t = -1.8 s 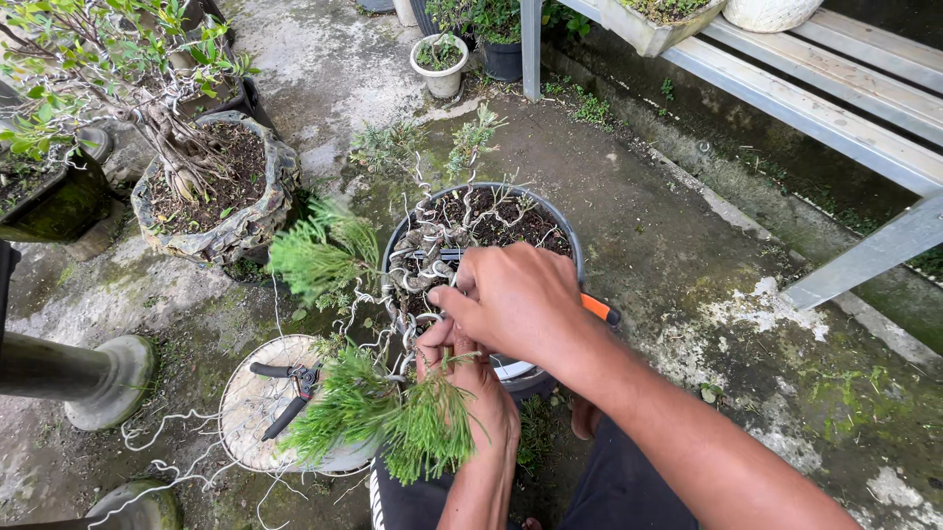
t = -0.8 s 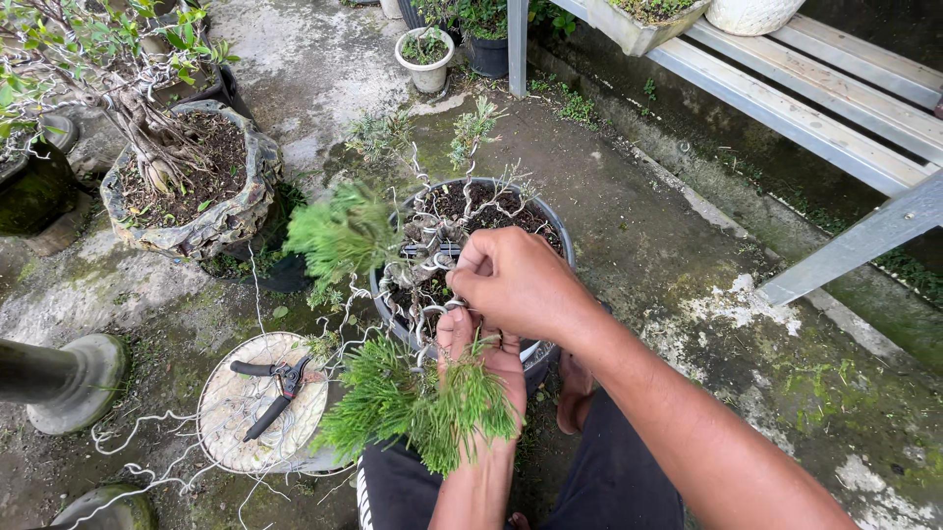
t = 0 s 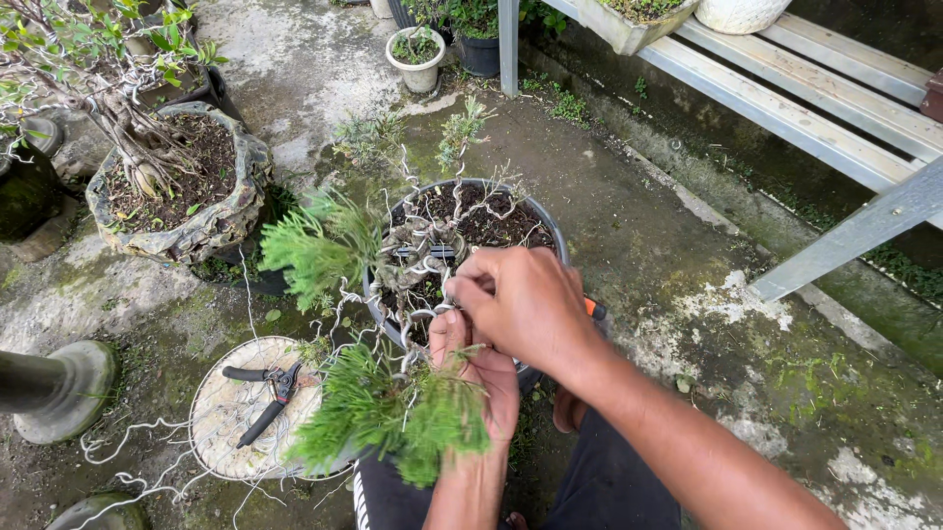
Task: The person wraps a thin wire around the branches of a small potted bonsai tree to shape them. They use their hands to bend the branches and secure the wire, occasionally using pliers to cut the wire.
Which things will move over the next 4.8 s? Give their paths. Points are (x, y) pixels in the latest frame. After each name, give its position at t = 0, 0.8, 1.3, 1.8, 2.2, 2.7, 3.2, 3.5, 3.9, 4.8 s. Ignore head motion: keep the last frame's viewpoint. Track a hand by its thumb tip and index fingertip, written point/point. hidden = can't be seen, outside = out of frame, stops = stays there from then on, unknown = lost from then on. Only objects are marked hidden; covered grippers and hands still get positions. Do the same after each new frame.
small potted juniper bonsai: (417, 283) (421, 287) (424, 285) (440, 287) (440, 287) (448, 283) (448, 281) (448, 279) (442, 276) (425, 271)
thin silver wire: (446, 306) (448, 306) (505, 332) (490, 317) (487, 317) (497, 318) (507, 312) (501, 301) (475, 290) (458, 261)
left hand: (455, 318)/(448, 320) (461, 312)/(461, 319) (452, 323)/(442, 313) (506, 443)/(502, 451) (405, 331)/(426, 278) (441, 312)/(463, 292) (446, 320)/(468, 293) (440, 335)/(472, 293) (459, 309)/(481, 289) (460, 329)/(461, 311)
right hand: (454, 283)/(452, 292) (454, 289)/(453, 294) (547, 319)/(573, 341) (534, 339)/(524, 324) (531, 339)/(524, 326) (540, 337)/(532, 326) (555, 335)/(549, 320) (552, 305)/(544, 298) (502, 297)/(494, 294) (475, 235)/(464, 240)

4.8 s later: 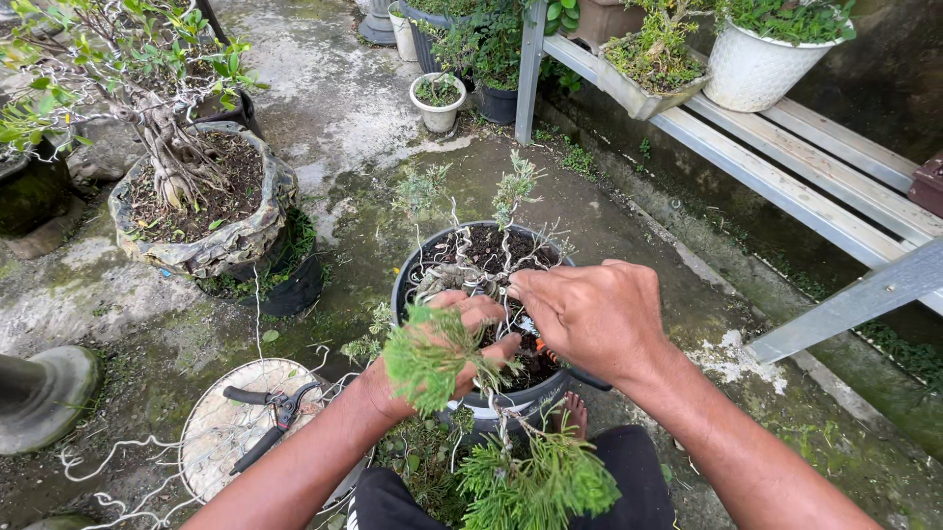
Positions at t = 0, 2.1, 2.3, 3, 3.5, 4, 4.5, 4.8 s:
small potted juniper bonsai: (471, 314) (480, 315) (481, 313) (485, 307) (494, 308) stops
thin silver wire: (510, 308) (551, 346) (546, 330) (534, 362) (551, 366) (538, 347) (542, 376) (547, 375)
left hand: (503, 373)/(502, 355) (520, 369)/(515, 357) (524, 364)/(519, 354) (524, 357)/(539, 348) (519, 363)/(536, 358) (534, 368)/(530, 362) (528, 365)/(527, 358) (454, 295)/(461, 312)
right hand: (531, 284)/(516, 288) (607, 319)/(585, 311) (580, 297)/(557, 292) (536, 389)/(526, 383) (590, 371)/(571, 376) (562, 332)/(548, 344) (555, 413)/(557, 422) (576, 382)/(590, 408)

